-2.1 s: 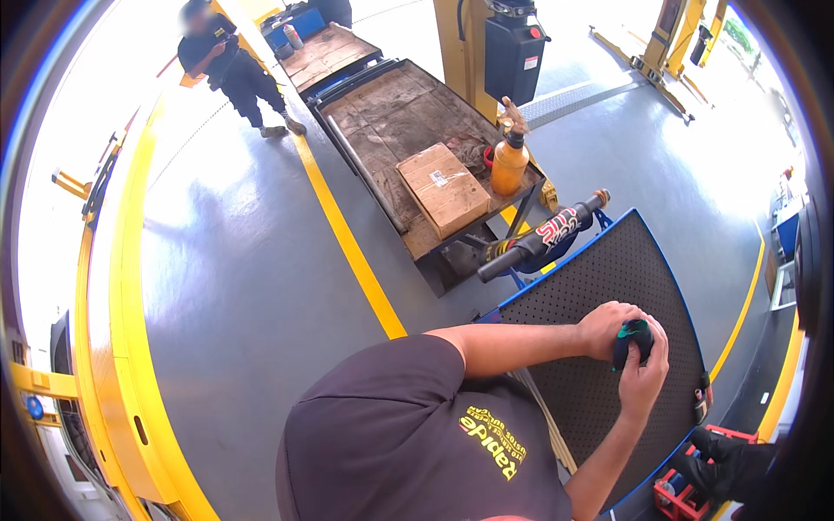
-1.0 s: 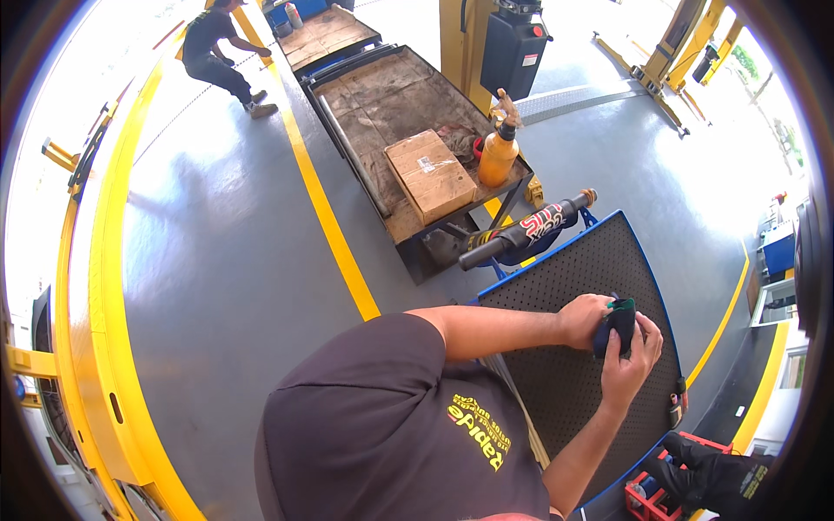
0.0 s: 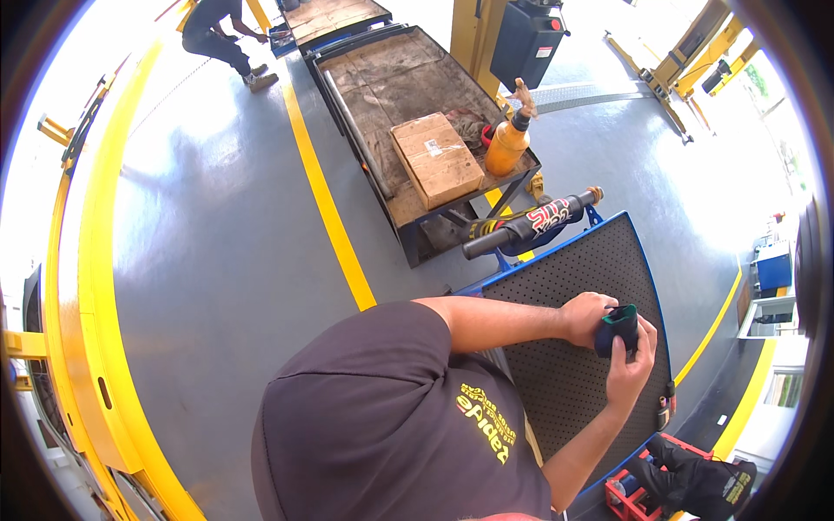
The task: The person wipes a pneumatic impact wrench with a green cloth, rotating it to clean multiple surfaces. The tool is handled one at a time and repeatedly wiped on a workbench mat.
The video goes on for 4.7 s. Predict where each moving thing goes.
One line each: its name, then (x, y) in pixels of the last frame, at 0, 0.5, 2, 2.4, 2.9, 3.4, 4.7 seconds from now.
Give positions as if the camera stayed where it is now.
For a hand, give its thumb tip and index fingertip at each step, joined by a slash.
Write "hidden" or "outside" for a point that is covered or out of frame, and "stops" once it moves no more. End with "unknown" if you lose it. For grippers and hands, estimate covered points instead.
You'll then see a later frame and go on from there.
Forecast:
green and navy cloth: (618, 330) (619, 319) (636, 355) (610, 318) (607, 322) (608, 316) (611, 330)
gray pneumatic impact wrench: hidden hidden (611, 319) hidden hidden hidden (592, 311)
right hand: (620, 336)/(632, 317) (622, 319)/(633, 311) (643, 375)/(646, 354) (620, 327)/(627, 320) (615, 327)/(618, 315) (617, 321)/(622, 310) (614, 336)/(625, 319)

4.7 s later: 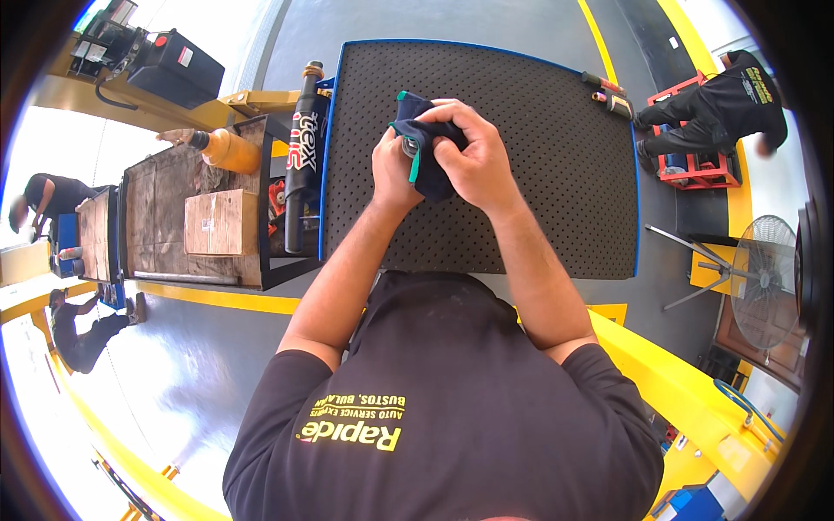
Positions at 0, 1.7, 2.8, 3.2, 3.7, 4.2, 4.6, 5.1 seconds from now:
green and navy cloth: (427, 146) (408, 249) (433, 156) (437, 152) (430, 150) (429, 168) (408, 131) (384, 155)
gray pneumatic impact wrench: (409, 147) (430, 146) (457, 144) (459, 145) (460, 147) (464, 146) (450, 145) (443, 149)
left hand: (445, 157)/(436, 140) (380, 218)/(408, 211) (423, 154)/(437, 131) (424, 135)/(434, 131) (414, 148)/(428, 126) (429, 151)/(440, 141) (388, 109)/(399, 108) (352, 140)/(378, 126)
right hand: (439, 144)/(424, 121) (422, 208)/(410, 200) (436, 168)/(448, 137) (434, 171)/(450, 137) (428, 173)/(448, 137) (438, 176)/(450, 144) (425, 172)/(446, 135) (426, 179)/(447, 135)

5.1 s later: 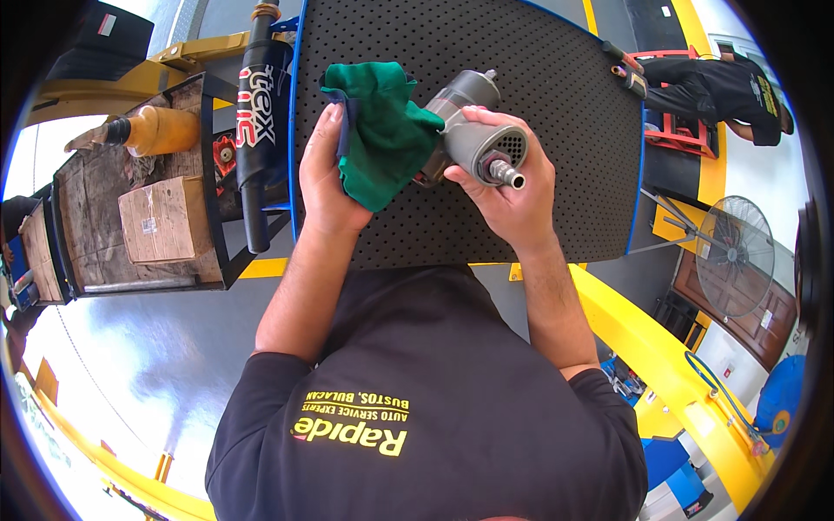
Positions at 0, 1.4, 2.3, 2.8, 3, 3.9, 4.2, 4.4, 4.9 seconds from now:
green and navy cloth: (380, 130) (348, 112) (466, 136) (454, 141) (439, 113) (436, 128) (443, 138) (438, 131) (456, 133)
gray pneumatic impact wrench: (472, 133) (464, 127) (491, 103) (487, 102) (492, 92) (478, 95) (476, 97) (476, 97) (483, 100)
left hand: (334, 111)/(370, 88) (280, 115)/(312, 80) (476, 123)/(453, 92) (453, 137)/(425, 104) (443, 103)/(399, 99) (433, 118)/(402, 115) (444, 126)/(413, 130) (440, 121)/(410, 125) (454, 137)/(425, 122)
right hand: (443, 169)/(479, 116) (425, 161)/(461, 112) (447, 127)/(457, 91) (433, 135)/(447, 96) (432, 133)/(447, 96) (424, 140)/(438, 103) (423, 141)/(438, 104) (422, 140)/(438, 100) (430, 139)/(448, 100)

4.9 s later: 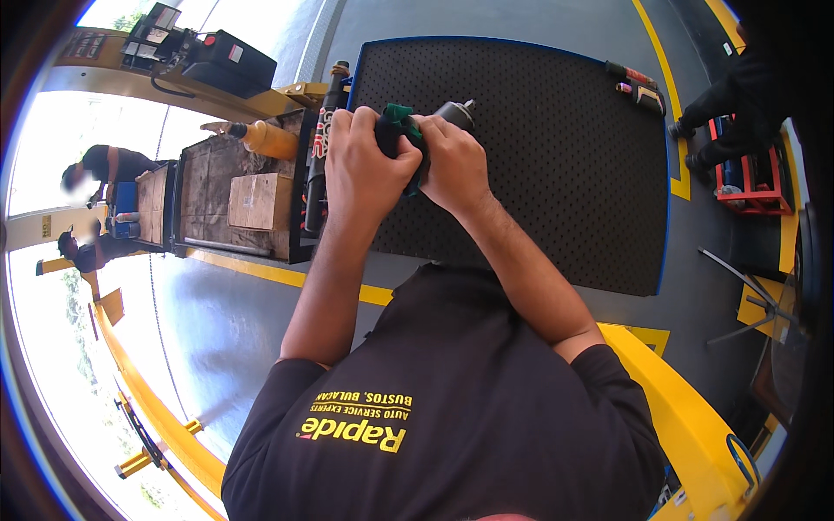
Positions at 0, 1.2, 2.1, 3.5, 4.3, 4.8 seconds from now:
green and navy cloth: (400, 137) (376, 160) (421, 153) (346, 155) (373, 95) (332, 117)
gray pneumatic impact wrench: (450, 121) (428, 134) (431, 126) (401, 135) (406, 153) (407, 134)
left hand: (400, 139)/(376, 129) (375, 160)/(369, 149) (402, 156)/(391, 135) (324, 147)/(325, 136) (357, 75)/(344, 80) (299, 101)/(310, 93)
right hand: (414, 153)/(413, 121) (409, 153)/(427, 127) (417, 153)/(424, 129) (381, 139)/(407, 106) (388, 138)/(409, 105) (393, 144)/(415, 109)

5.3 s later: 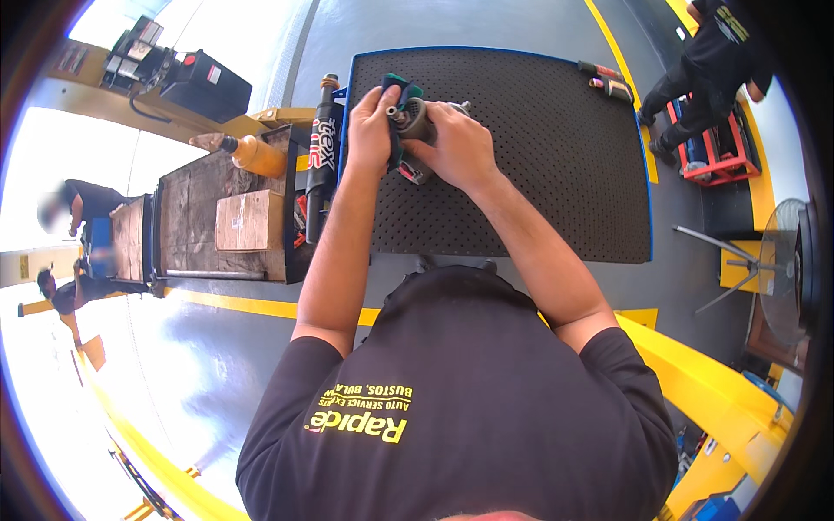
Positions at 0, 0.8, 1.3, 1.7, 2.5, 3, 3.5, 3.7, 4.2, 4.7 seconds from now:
green and navy cloth: (396, 111) (350, 135) (298, 107) (337, 116) (345, 113) (313, 115) (299, 89) (352, 98) (361, 107) (344, 146)
gray pneumatic impact wrench: (418, 128) (410, 117) (399, 115) (404, 114) (404, 117) (401, 116) (401, 116) (410, 115) (425, 117) (402, 118)
left hand: (390, 89)/(403, 93) (336, 123)/(332, 116) (285, 96)/(286, 80) (343, 102)/(338, 81) (359, 94)/(339, 87) (322, 121)/(311, 90) (291, 80)/(283, 66) (363, 104)/(358, 89) (377, 90)/(357, 84) (331, 137)/(336, 117)
right hand: (405, 144)/(420, 110) (382, 128)/(393, 99) (364, 129)/(380, 100) (367, 129)/(379, 99) (363, 127)/(377, 103) (363, 131)/(378, 100) (368, 130)/(382, 99) (377, 129)/(384, 97) (387, 127)/(389, 97) (370, 132)/(385, 101)

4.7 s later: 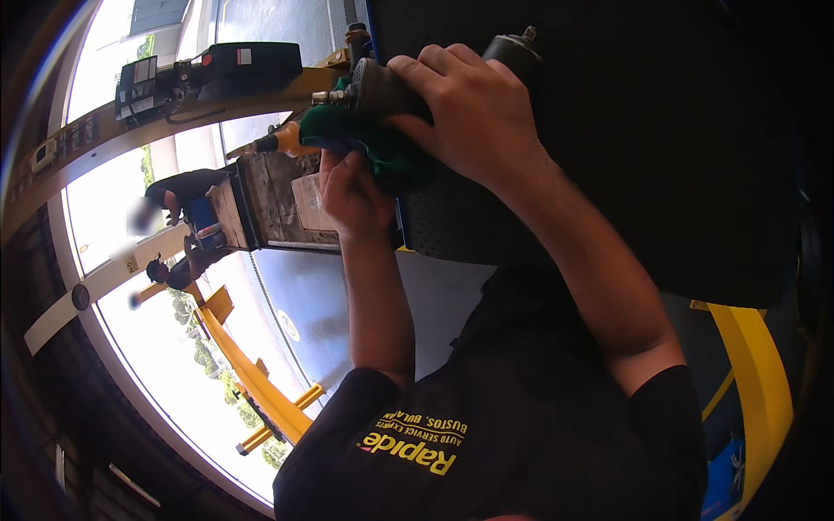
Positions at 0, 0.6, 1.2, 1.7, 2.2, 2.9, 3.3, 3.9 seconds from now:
green and navy cloth: (367, 146) (405, 172) (366, 213) (442, 163) (439, 161) (439, 151) (453, 171) (440, 170)
gray pneumatic impact wrench: (438, 83) (520, 132) (504, 144) (513, 139) (526, 136) (529, 135) (532, 137) (531, 144)
left hand: (343, 144)/(345, 108) (369, 170)/(373, 147) (334, 234)/(332, 208) (449, 180)/(436, 168) (443, 177)/(438, 173) (440, 164)/(434, 163) (436, 140)/(429, 137) (445, 181)/(437, 176)
right hand: (396, 117)/(401, 66) (497, 168)/(480, 126) (485, 180)/(463, 145) stops

